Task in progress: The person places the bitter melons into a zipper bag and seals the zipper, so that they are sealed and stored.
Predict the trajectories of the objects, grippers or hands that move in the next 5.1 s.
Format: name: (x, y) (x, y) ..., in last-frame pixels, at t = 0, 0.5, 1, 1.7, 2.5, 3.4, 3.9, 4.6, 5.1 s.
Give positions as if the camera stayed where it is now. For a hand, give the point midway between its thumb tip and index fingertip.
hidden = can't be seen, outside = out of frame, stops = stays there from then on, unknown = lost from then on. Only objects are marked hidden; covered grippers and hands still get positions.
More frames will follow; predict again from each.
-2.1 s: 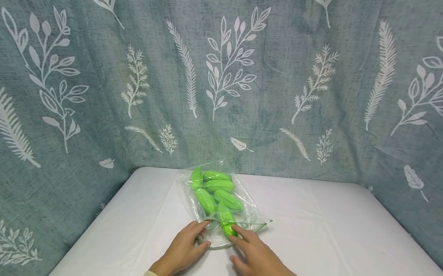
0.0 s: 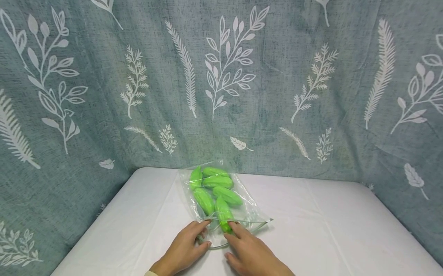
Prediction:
right hand: (230, 241) (229, 241) (229, 247) (228, 246) (230, 245) (245, 238) (265, 228) (278, 216) (278, 216)

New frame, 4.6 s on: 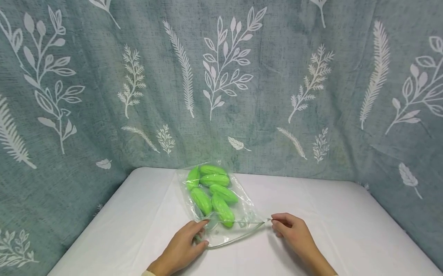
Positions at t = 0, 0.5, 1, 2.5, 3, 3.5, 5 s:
left hand: (215, 228) (215, 228) (214, 227) (248, 225) (260, 222) (266, 220) (267, 221)

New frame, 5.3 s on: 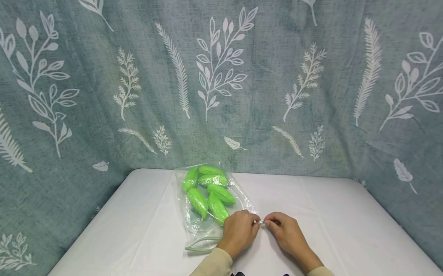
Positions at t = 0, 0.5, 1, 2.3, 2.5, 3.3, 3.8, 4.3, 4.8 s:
left hand: (263, 218) (260, 218) (260, 219) (249, 220) (248, 219) (243, 221) (240, 221) (239, 221) (237, 225)

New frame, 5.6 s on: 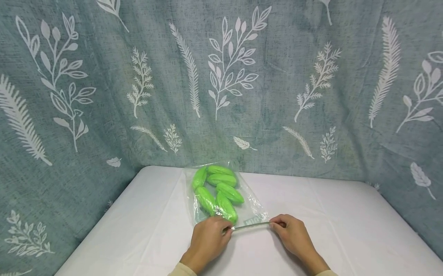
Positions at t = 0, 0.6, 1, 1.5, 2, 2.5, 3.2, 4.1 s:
left hand: (237, 225) (232, 227) (228, 228) (223, 227) (220, 229) (218, 229) (216, 229) (211, 231)

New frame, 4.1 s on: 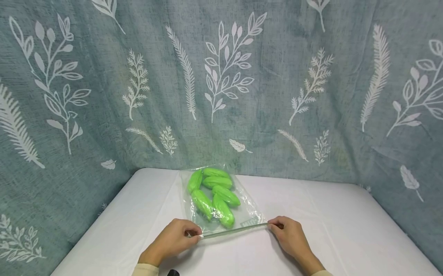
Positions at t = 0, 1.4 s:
left hand: (207, 233) (205, 222)
right hand: (272, 221) (279, 214)

